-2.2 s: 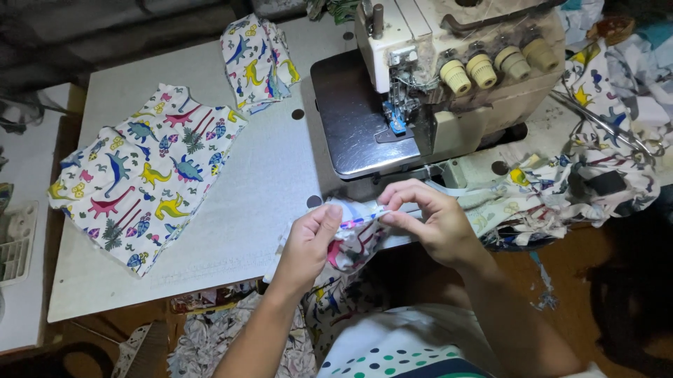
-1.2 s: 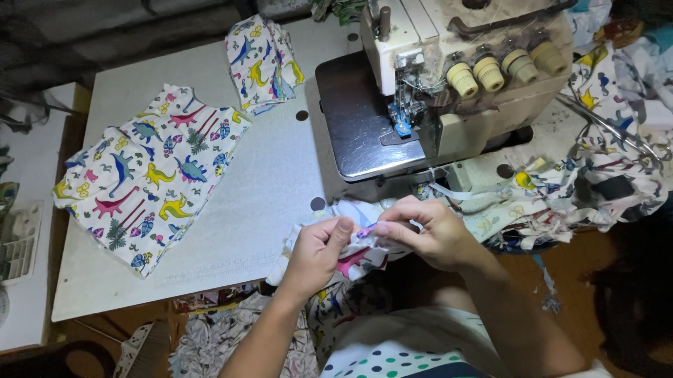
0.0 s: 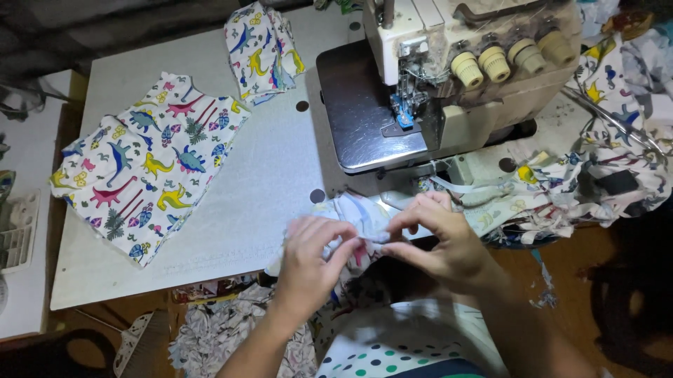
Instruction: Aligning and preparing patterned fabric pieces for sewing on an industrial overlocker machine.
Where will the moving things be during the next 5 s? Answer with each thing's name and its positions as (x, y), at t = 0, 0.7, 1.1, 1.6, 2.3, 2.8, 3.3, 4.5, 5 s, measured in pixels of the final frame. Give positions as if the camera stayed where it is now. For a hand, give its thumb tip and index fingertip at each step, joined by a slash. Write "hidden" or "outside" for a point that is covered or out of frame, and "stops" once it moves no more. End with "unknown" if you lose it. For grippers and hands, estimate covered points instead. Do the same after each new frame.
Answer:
white dinosaur-print fabric garment: (355, 231) (351, 231) (348, 232) (358, 240) (366, 202) (375, 188) (372, 172) (367, 171) (372, 161)
left hand: (362, 244)/(358, 241) (349, 250)/(348, 246) (352, 255)/(357, 258) (340, 250)/(344, 246) (381, 129)/(375, 130) (379, 110)/(381, 109) (381, 202)/(367, 208) (399, 178)/(412, 171) (396, 179)/(413, 173)
right hand: (382, 254)/(384, 238) (370, 270)/(380, 275) (371, 264)/(380, 269) (409, 246)/(407, 240) (417, 175)/(418, 175) (420, 151)/(418, 162) (446, 167)/(428, 142) (452, 167)/(459, 163) (432, 189)/(427, 182)

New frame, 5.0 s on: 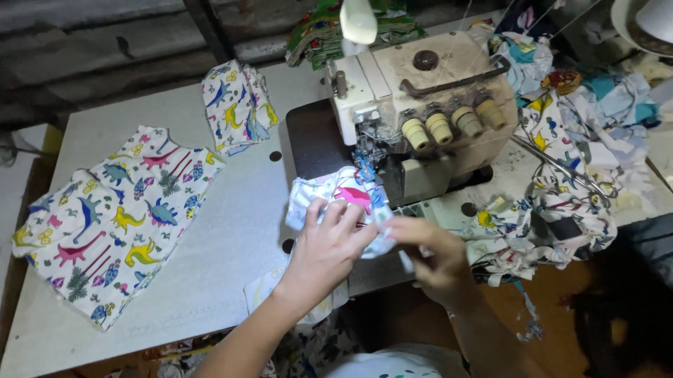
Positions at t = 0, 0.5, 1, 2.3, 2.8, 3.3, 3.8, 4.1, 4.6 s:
white dinosaur-print fabric garment: (334, 215) (337, 208) (335, 211) (338, 251) (337, 251) (335, 252) (335, 265) (344, 274) (345, 284)
left hand: (360, 230)/(376, 223) (348, 230)/(370, 210) (347, 238)/(365, 231) (370, 179)/(375, 182) (364, 191)/(363, 175) (352, 188)/(355, 180) (355, 219)/(354, 223) (336, 232)/(343, 250) (358, 265)/(357, 267)
right hand: (391, 241)/(384, 236) (391, 252)/(380, 244) (399, 266)/(384, 261) (416, 204)/(419, 196) (422, 200)/(426, 193) (417, 210)/(420, 206) (382, 230)/(380, 223) (385, 244)/(371, 243) (387, 243)/(380, 260)

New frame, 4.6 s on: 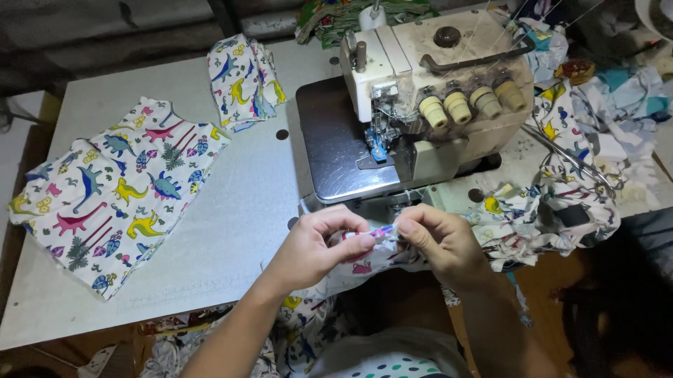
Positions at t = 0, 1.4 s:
left hand: (372, 242)/(370, 244) (393, 242)/(391, 237)

